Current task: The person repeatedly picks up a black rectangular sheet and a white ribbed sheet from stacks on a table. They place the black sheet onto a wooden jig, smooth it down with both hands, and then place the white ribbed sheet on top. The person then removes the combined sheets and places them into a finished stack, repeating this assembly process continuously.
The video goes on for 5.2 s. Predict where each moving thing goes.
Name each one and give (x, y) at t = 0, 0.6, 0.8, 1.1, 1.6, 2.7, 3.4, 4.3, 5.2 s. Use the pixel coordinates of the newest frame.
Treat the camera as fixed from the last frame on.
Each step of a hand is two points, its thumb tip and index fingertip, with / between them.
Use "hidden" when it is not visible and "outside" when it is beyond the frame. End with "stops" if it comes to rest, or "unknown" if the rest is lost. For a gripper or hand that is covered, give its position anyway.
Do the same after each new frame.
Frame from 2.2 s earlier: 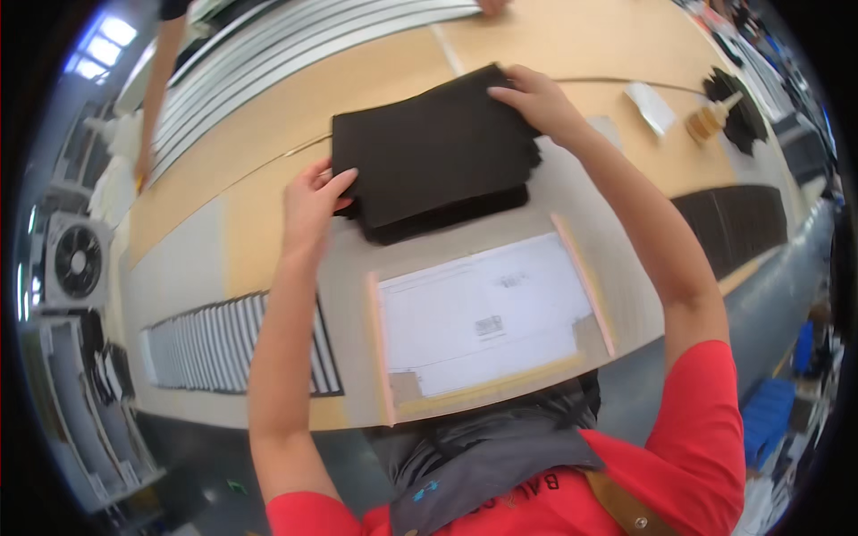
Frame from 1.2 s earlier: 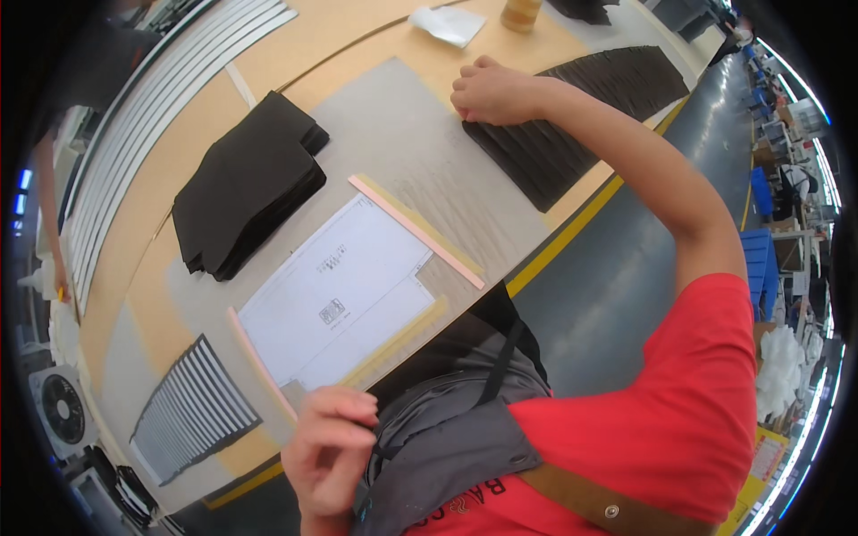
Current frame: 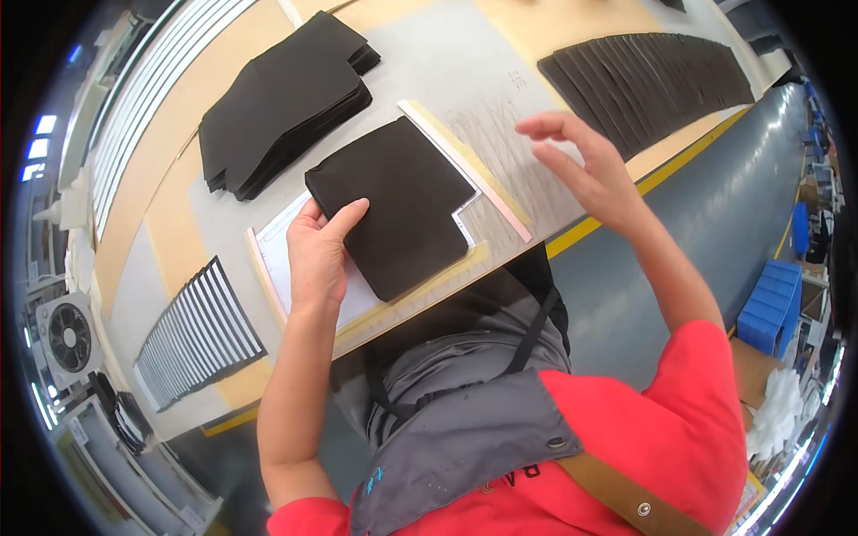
black notched sheet: (394, 204) (395, 202) (394, 203) (393, 203) (411, 197) (394, 203) stops
left hand: (362, 201)/(353, 185) (361, 198)/(351, 183) (363, 199)/(352, 184) (363, 197)/(350, 184) (388, 191)/(380, 154) unknown
right hand: (537, 152)/(522, 131) (508, 208)/(490, 179) (488, 223)/(468, 191) (485, 222)/(465, 191) (487, 220)/(466, 190) (486, 222)/(468, 197) (539, 160)/(514, 125) (367, 173)/(341, 151) (373, 188)/(351, 165)

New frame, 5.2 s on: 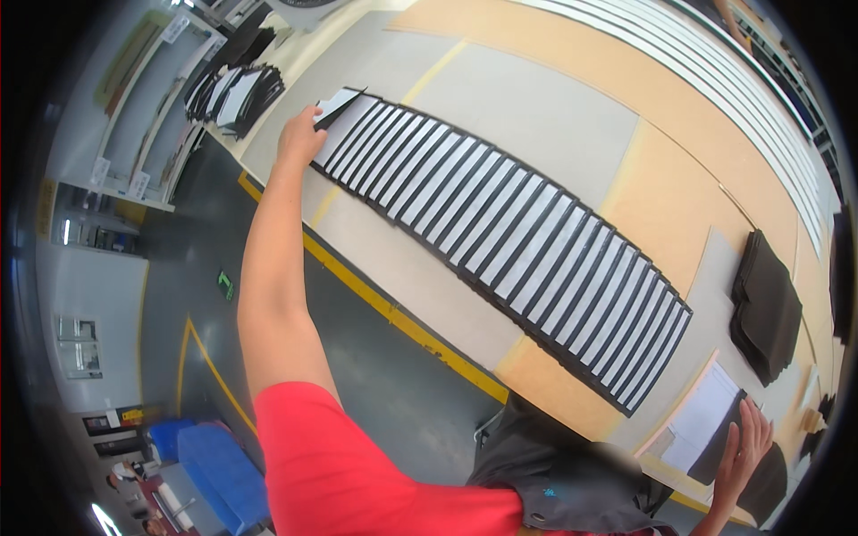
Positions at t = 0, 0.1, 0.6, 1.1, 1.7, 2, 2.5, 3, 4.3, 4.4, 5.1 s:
black sheet with white backing: (338, 107) (323, 101) (354, 5) (781, 419) (762, 478) hidden hidden (777, 432) (705, 404) (702, 404) (695, 404)
left hand: (319, 132)/(317, 110) (302, 120)/(298, 101) (279, 18)/outside unknown
right hand: (738, 430)/(746, 407) (737, 429)/(744, 406) (761, 411)/(784, 378) (761, 404)/(808, 382) (763, 449)/(770, 457) unknown

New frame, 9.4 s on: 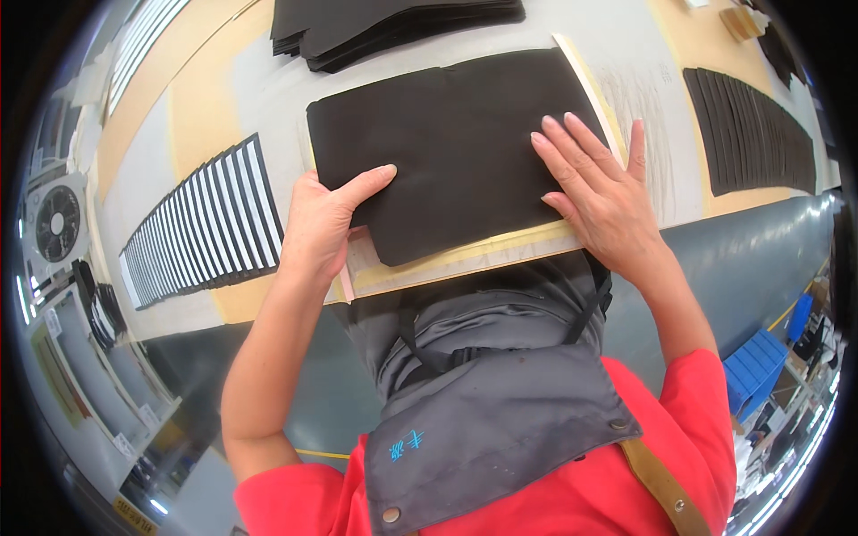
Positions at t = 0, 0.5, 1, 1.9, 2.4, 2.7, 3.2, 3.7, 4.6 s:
black sheet with white backing: (391, 161) (400, 162) (410, 161) (417, 162) (416, 161) (415, 162) (416, 162) (416, 165) (401, 161)
left hand: (392, 168)/(382, 159) (400, 166)/(394, 159) (385, 186)/(378, 158) (371, 181)/(342, 164) (369, 181)/(342, 157) (366, 181)/(341, 153) (359, 180)/(338, 154) (359, 185)/(314, 142) (433, 158)/(431, 122)
right hand: (552, 195)/(537, 138) (496, 268)/(468, 201) (503, 265)/(470, 200) stops

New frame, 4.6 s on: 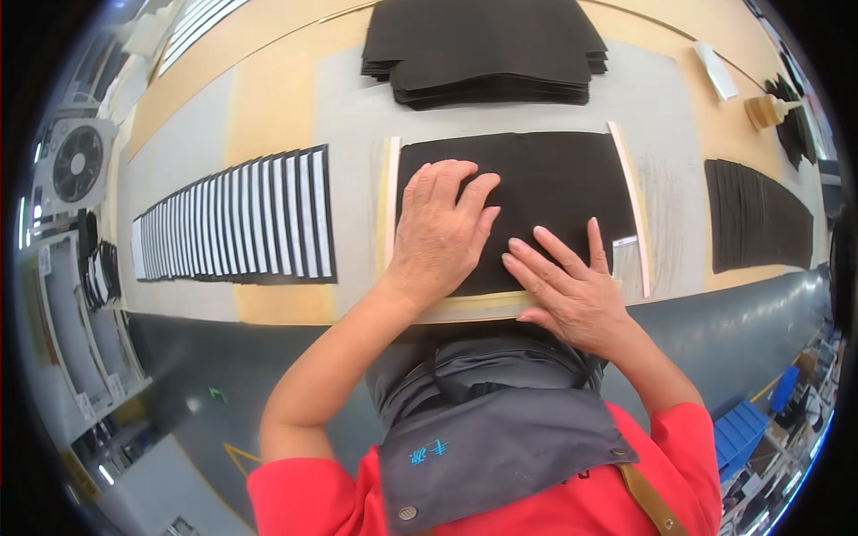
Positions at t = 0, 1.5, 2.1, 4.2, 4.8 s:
left hand: (487, 211)/(494, 178) (488, 247)/(499, 206) (477, 289)/(513, 271) (508, 311)/(534, 280) (524, 338)/(543, 284)
right hand: (522, 317)/(509, 260) (550, 296)/(540, 242) (563, 297)/(549, 269) (543, 190)/(522, 150) (518, 250)/(497, 186)

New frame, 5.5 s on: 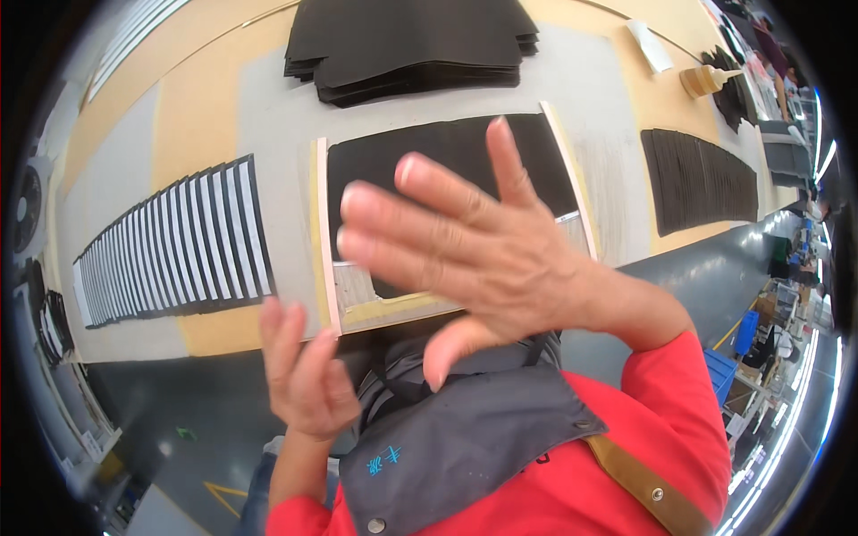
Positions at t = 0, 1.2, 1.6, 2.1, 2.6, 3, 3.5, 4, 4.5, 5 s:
black notched sheet: (520, 181) (512, 189) (549, 102) (489, 21) stops
black sheet with white backing: (382, 174) (393, 206) (375, 132) (385, 30) stops
black notched sheet: (658, 181) (658, 181) (658, 181) (658, 181) (652, 189) (667, 191) (564, 200) (482, 193) (497, 187) (499, 191)
left hand: (339, 358)/(335, 327) (365, 248)/(363, 214) (341, 157)/(321, 114) (257, 81)/(239, 42) (287, 163)/(285, 134) (300, 185)/(303, 152) (521, 205)/(505, 147) (448, 194)/(439, 170) (468, 191)/(451, 168) (468, 195)/(451, 170)
right hand: (421, 351)/(357, 211) (546, 131)/(550, 118) (599, 77)/(594, 63) (644, 61)/(645, 60) (630, 130)/(632, 132) (642, 131)/(644, 124) (553, 121)/(540, 113) (607, 213)/(608, 191) (609, 228)/(609, 206) (550, 253)/(555, 214)

